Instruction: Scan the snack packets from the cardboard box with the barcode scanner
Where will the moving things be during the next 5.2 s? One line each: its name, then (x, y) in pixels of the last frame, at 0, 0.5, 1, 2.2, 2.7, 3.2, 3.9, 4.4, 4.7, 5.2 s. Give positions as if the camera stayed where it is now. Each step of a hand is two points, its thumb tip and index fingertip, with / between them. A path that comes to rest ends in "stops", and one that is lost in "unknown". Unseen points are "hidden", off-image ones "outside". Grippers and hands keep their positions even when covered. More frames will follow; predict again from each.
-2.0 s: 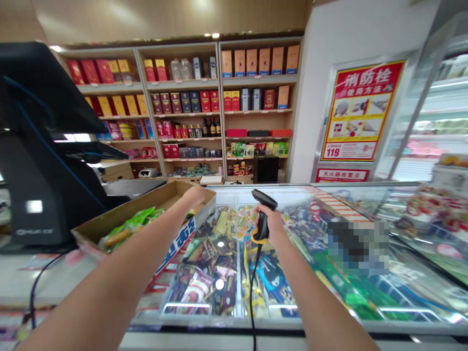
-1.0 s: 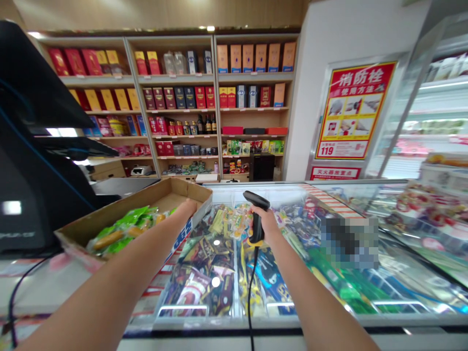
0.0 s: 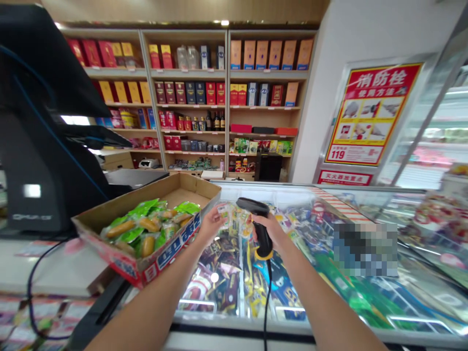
black and yellow barcode scanner: (260, 224) (251, 230) (250, 231) (261, 219) (260, 221) (254, 228) (251, 231) (253, 230) (263, 218) (267, 214)
small clear-wrapped snack packet: hidden hidden hidden hidden (208, 196) (214, 205) (222, 215) (222, 214) (221, 213) (236, 208)
left hand: (231, 218)/(228, 205) (233, 221)/(231, 211) (232, 222)/(231, 214) (187, 217)/(183, 215) (211, 207)/(203, 202) unknown
right hand: (251, 216)/(249, 220) (240, 226)/(242, 229) (240, 226)/(242, 231) (253, 212)/(253, 219) (251, 213)/(252, 219) (245, 221)/(245, 226) (242, 224)/(243, 230) (244, 222)/(244, 225) (257, 210)/(256, 214) (262, 205)/(260, 210)

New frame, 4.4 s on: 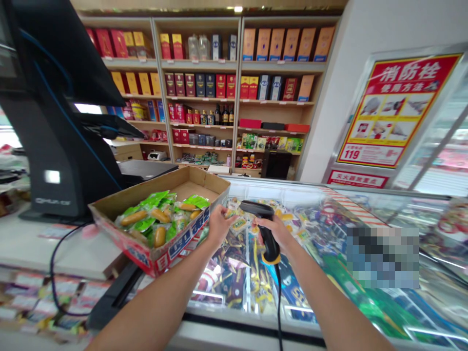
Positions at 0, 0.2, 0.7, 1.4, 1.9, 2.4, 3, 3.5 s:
black and yellow barcode scanner: (265, 228) (275, 216) (280, 212) (279, 213) (276, 216) (264, 228) (264, 229) (267, 225)
small clear-wrapped snack packet: (232, 210) (230, 208) (245, 205) hidden hidden hidden hidden hidden
left hand: (237, 215)/(228, 215) (236, 215)/(229, 215) (247, 198)/(240, 206) (192, 206)/(189, 204) (240, 209)/(232, 204) (241, 214)/(235, 209) stops
right hand: (256, 219)/(255, 222) (269, 207)/(267, 211) (275, 203)/(272, 208) (274, 204)/(271, 208) (269, 207)/(266, 211) (253, 223)/(255, 226) (253, 223)/(256, 227) (258, 217)/(257, 220)

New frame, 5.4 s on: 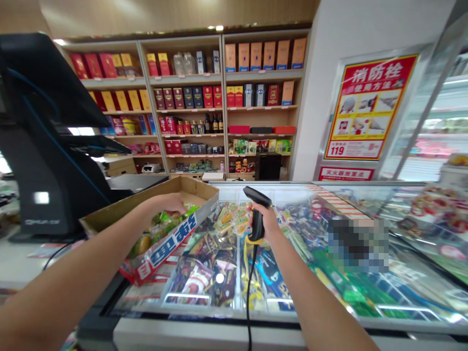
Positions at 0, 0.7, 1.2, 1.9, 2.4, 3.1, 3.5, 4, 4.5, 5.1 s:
black and yellow barcode scanner: (257, 211) (251, 220) (245, 226) (245, 225) (259, 210) (256, 211) (254, 212) (253, 216) (248, 227) (246, 231)
small clear-wrapped snack packet: hidden (216, 210) (219, 209) (220, 210) (233, 200) hidden hidden hidden hidden hidden
left hand: (188, 210)/(184, 207) (222, 215)/(219, 211) (222, 216)/(224, 212) (223, 217)/(224, 215) (234, 206)/(233, 203) (200, 204)/(192, 205) unknown
right hand: (252, 203)/(251, 208) (242, 213)/(243, 218) (235, 221)/(238, 223) (235, 220)/(238, 224) (253, 203)/(252, 209) (250, 205)/(249, 210) (248, 206)/(247, 212) (246, 208)/(246, 214) (238, 223)/(240, 226) (235, 228)/(239, 230)

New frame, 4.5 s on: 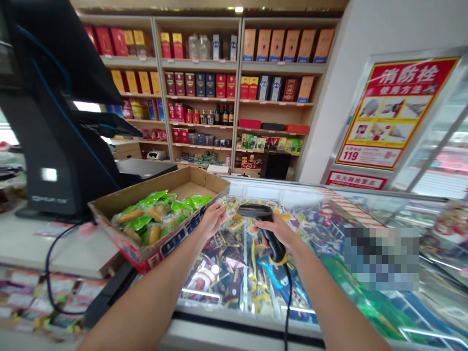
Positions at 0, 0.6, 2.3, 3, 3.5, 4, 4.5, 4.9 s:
black and yellow barcode scanner: (266, 228) (263, 232) (289, 207) (283, 208) (282, 210) (280, 211) (274, 214) (263, 225)
right hand: (255, 222)/(256, 225) (252, 227)/(255, 230) (285, 197)/(284, 203) (279, 200)/(278, 205) (277, 202)/(277, 206) (275, 202)/(274, 207) (269, 206)/(266, 211) (253, 220)/(254, 222)

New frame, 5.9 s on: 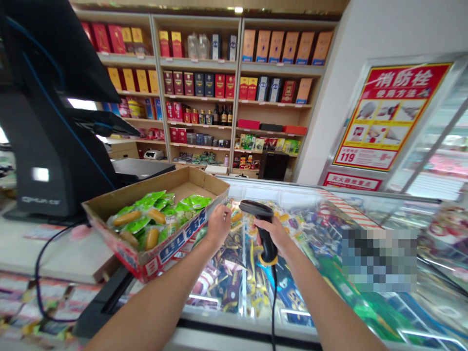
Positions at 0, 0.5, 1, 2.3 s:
black and yellow barcode scanner: (263, 227) (291, 211) (290, 210) (279, 214)
small clear-wrapped snack packet: (234, 212) (245, 207) hidden hidden
left hand: (229, 212)/(230, 216) (241, 207)/(242, 209) (254, 200)/(254, 200) unknown
right hand: (253, 220)/(254, 224) (286, 201)/(285, 206) (285, 200)/(283, 205) (274, 205)/(272, 210)

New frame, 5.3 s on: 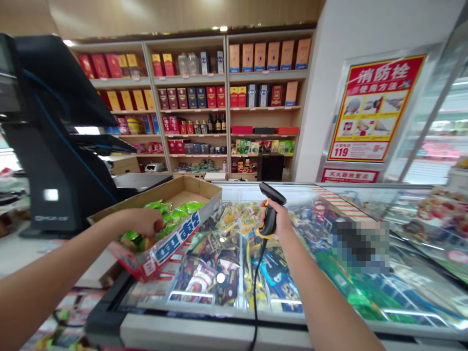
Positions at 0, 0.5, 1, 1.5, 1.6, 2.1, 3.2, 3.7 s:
black and yellow barcode scanner: (271, 207) (267, 208) (265, 210) (256, 220) (254, 222) (251, 225) (277, 210) (261, 220)
small clear-wrapped snack packet: hidden hidden (180, 204) (223, 213) (223, 211) (225, 211) hidden hidden
left hand: (153, 235)/(154, 232) (161, 236)/(160, 234) (183, 203)/(181, 202) (226, 211)/(222, 208) (225, 213)/(220, 208) (230, 215)/(226, 207) (247, 203)/(243, 194) (193, 206)/(196, 204)
right hand: (267, 200)/(266, 204) (264, 202)/(262, 206) (260, 203)/(258, 208) (249, 213)/(248, 217) (246, 217)/(246, 219) (242, 220)/(245, 224) (271, 199)/(271, 205) (253, 211)/(252, 216)

